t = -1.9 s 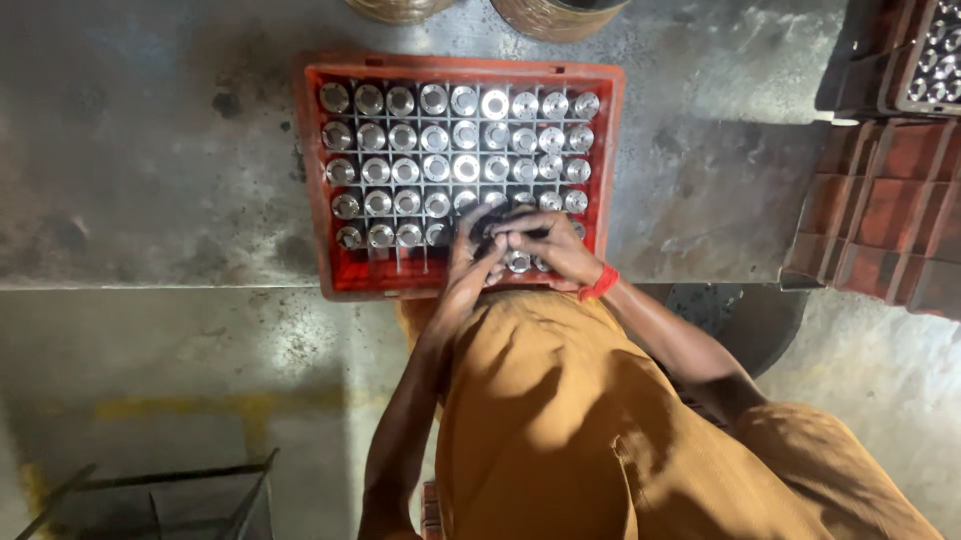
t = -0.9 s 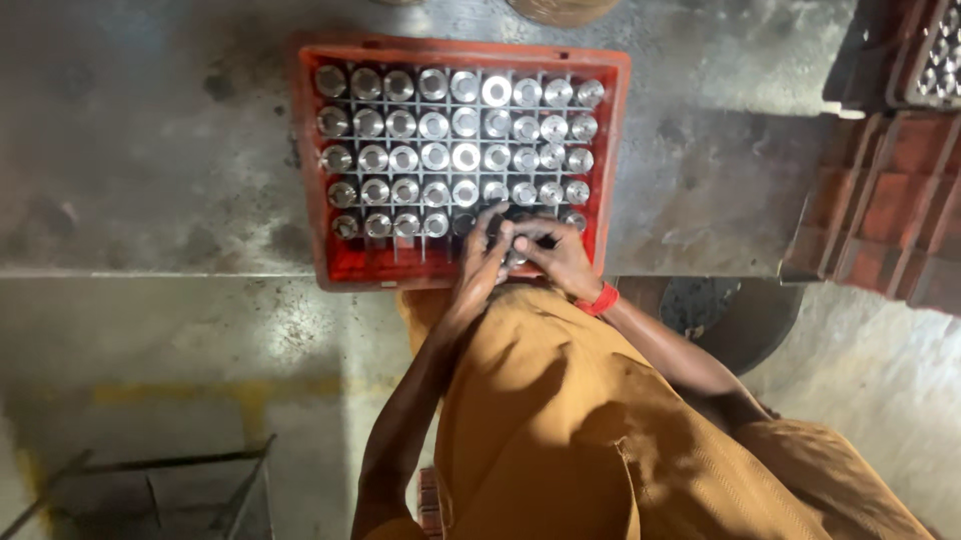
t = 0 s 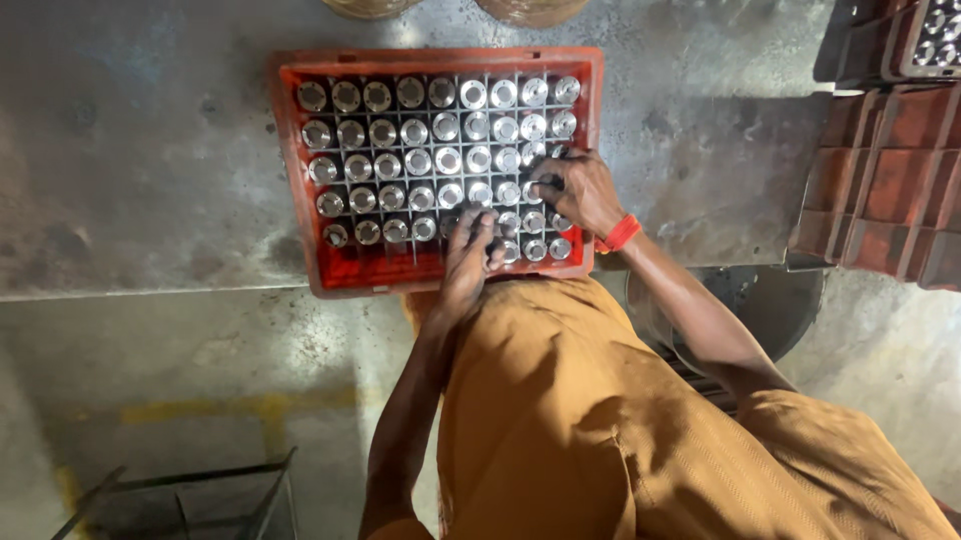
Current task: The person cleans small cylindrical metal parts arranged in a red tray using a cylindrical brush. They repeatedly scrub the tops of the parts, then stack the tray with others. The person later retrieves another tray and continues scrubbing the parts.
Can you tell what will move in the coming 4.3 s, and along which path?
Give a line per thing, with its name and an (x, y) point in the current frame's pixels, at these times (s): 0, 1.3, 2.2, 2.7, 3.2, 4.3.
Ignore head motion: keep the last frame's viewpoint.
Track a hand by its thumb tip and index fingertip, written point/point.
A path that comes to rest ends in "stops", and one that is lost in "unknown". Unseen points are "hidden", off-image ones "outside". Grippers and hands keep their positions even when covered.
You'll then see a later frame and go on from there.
left hand: (487, 220)/(491, 211) (470, 198)/(493, 187) (441, 208)/(453, 201) (438, 202)/(451, 194) (447, 194)/(460, 187) (464, 185)/(479, 185)
right hand: (533, 192)/(536, 179) (511, 220)/(507, 209) unknown

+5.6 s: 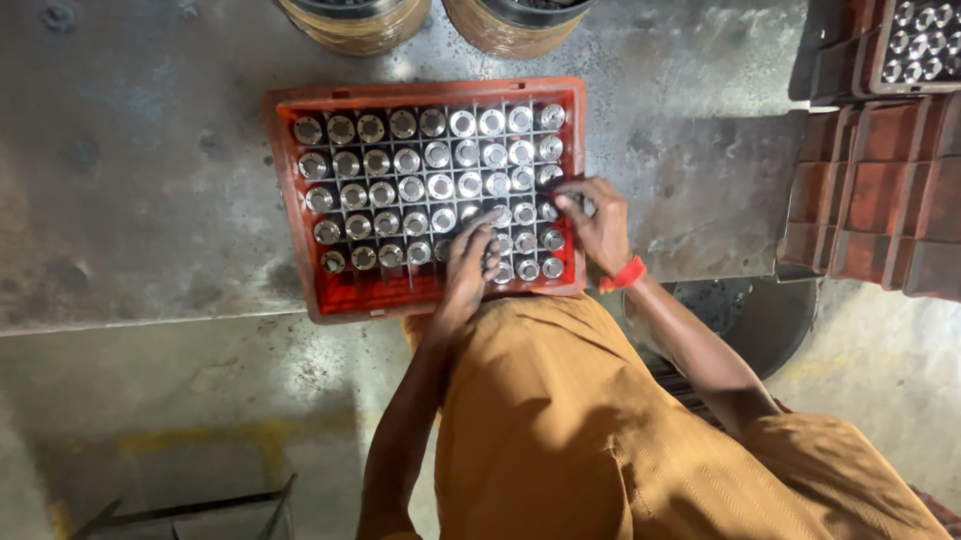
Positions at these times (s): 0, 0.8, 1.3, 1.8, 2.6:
left hand: (488, 227)/(500, 213) (475, 225)/(484, 223) (471, 227)/(486, 225) (470, 226)/(487, 223) (474, 240)/(481, 236)
right hand: (551, 207)/(552, 196) (549, 168)/(554, 158) (535, 202)/(537, 192) (549, 133)/(556, 121) (550, 114)/(562, 98)

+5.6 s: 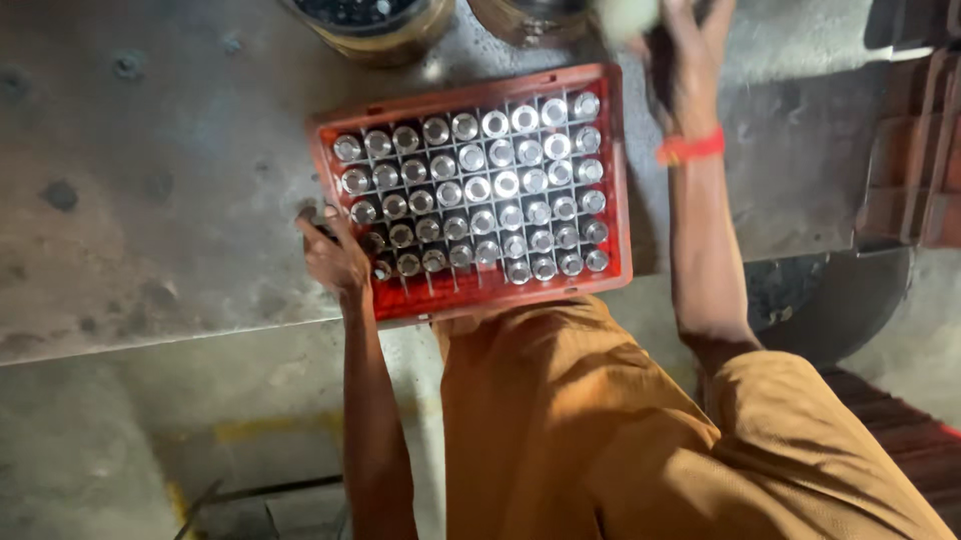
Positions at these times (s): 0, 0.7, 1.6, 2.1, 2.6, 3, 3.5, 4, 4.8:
pale olive cylindrical brush: (626, 15) (626, 239) (612, 237) (622, 192) (663, 127) (612, 86) (591, 82) (563, 120) (580, 169)
left hand: (329, 205)/(307, 204) (315, 202)/(302, 200) (312, 199)/(300, 201) (321, 200)/(299, 195) (328, 198)/(303, 195) (333, 201)/(308, 196) (341, 198)/(317, 196) (347, 195)/(322, 192) (347, 192)/(300, 181)
right hand: (684, 17)/outside (609, 251)/(647, 208) (607, 245)/(618, 229) (609, 206)/(626, 177) (645, 136)/(688, 98) (611, 94)/(644, 46) (577, 94)/(612, 48) (565, 131)/(585, 86) (590, 163)/(609, 124)

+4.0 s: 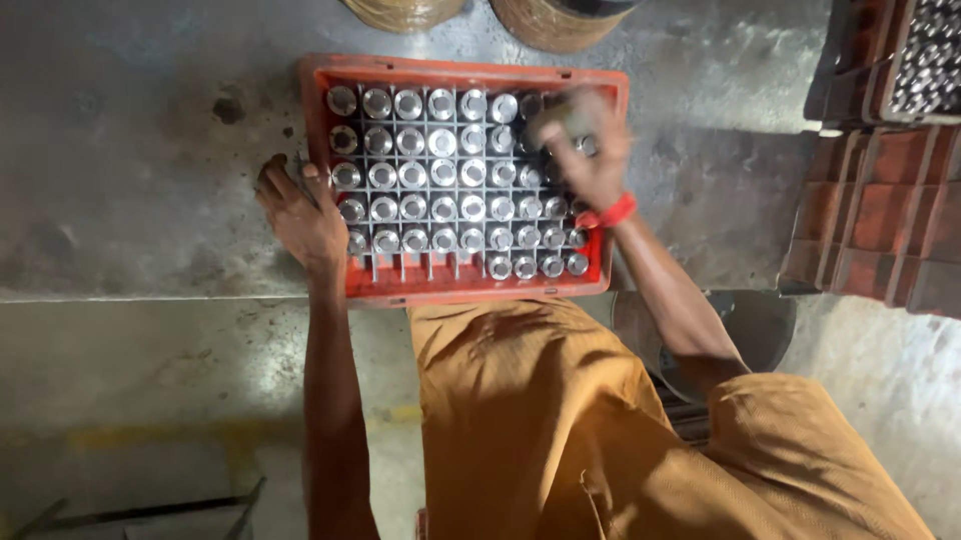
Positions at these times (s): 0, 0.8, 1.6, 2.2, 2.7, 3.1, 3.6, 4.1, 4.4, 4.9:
pale olive cylindrical brush: (562, 121) (571, 171) (606, 199) (589, 238) (575, 265) (528, 269) (541, 226) (508, 195) (551, 185) (537, 171)
left hand: (313, 163)/(282, 157) (314, 159)/(258, 139) (309, 158)/(248, 135) (305, 157)/(245, 131) (303, 151)/(245, 125) (309, 149)/(249, 123) (320, 145)/(265, 125) (329, 148)/(270, 125) (333, 150)/(275, 130) (336, 153)/(276, 132)
right hand: (556, 136)/(582, 95) (575, 171)/(600, 135) (573, 210)/(599, 188) (564, 244)/(592, 220) (557, 284)/(583, 274) (524, 288)/(534, 274) (514, 245)/(533, 226) (506, 206)/(519, 173) (542, 198)/(570, 162) (545, 173)/(568, 134)

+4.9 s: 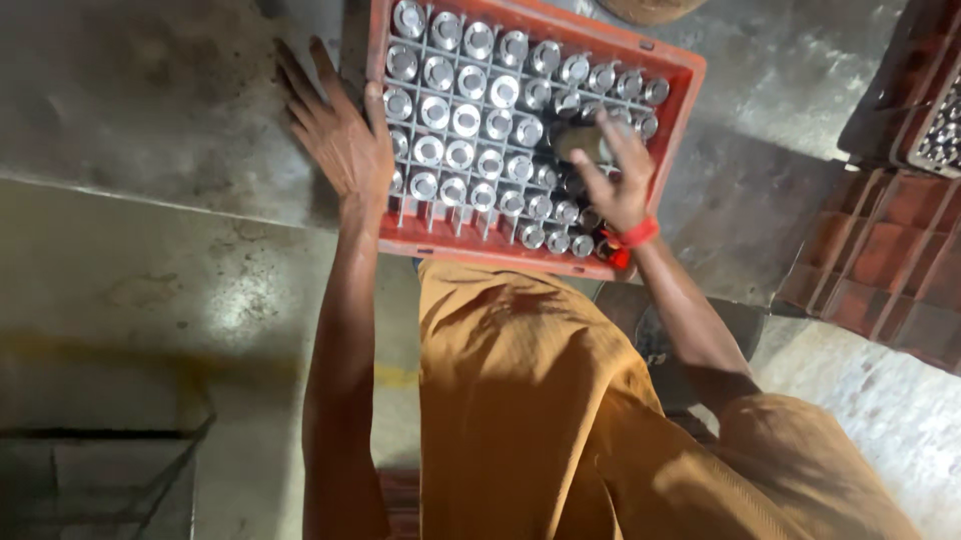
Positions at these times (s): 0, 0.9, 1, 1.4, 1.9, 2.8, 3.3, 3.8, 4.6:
pale olive cylindrical brush: (583, 144) (590, 58) (657, 62) (546, 52) (560, 30) (563, 112) (515, 152) (484, 191) (517, 180)
left hand: (371, 82)/(310, 43) (367, 92)/(307, 53) (370, 96)/(311, 59) (375, 93)/(315, 57) (384, 92)/(324, 56) (390, 86)/(333, 51) (390, 80)/(337, 49) (390, 74)/(336, 44) (394, 72)/(340, 45)
right hand: (589, 148)/(626, 111) (582, 71)/(618, 24) (633, 74)/(689, 34) (562, 64)/(594, 25) (521, 55)/(556, 2) (532, 130)/(569, 83) (500, 177)/(517, 138) (481, 209)/(477, 166) (496, 203)/(508, 167)

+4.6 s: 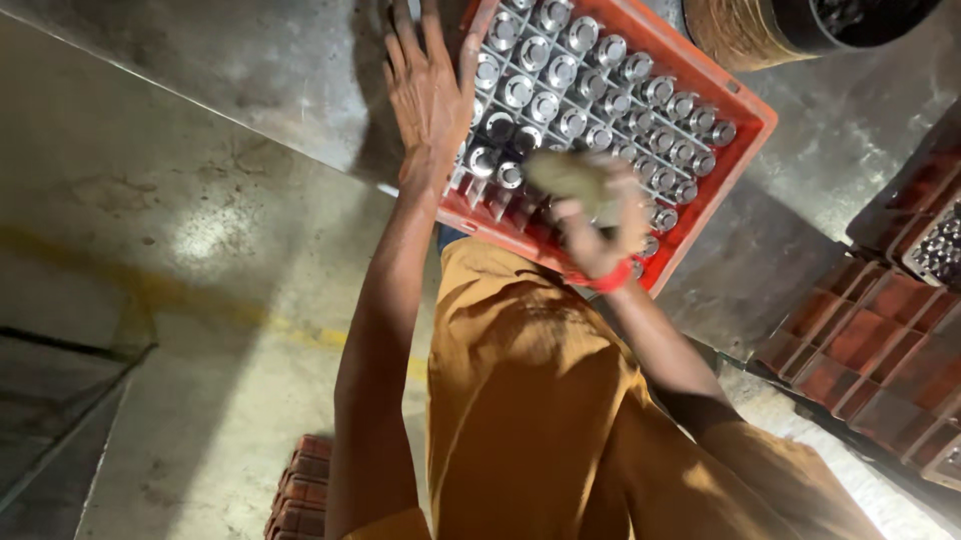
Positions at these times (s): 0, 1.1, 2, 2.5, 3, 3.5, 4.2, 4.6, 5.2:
pale olive cylindrical brush: (571, 180) (541, 133) (523, 177) (561, 83) (528, 45) (621, 26) (581, 32) (555, 84) (519, 186)
left hand: (468, 38)/outside (462, 51)/(439, 15) (435, 113)/(417, 90) (440, 117)/(421, 90) (454, 133)/(427, 79) (455, 134)/(431, 82) (451, 136)/(429, 89) (451, 139)/(431, 90) (439, 135)/(418, 88)
right hand: (543, 198)/(567, 165) (520, 146)/(539, 117) (506, 185)/(536, 166) (542, 93)/(570, 63) (529, 55)/(560, 14) (598, 34)/outside (582, 23)/outside (559, 84)/(598, 47) (506, 201)/(530, 173)

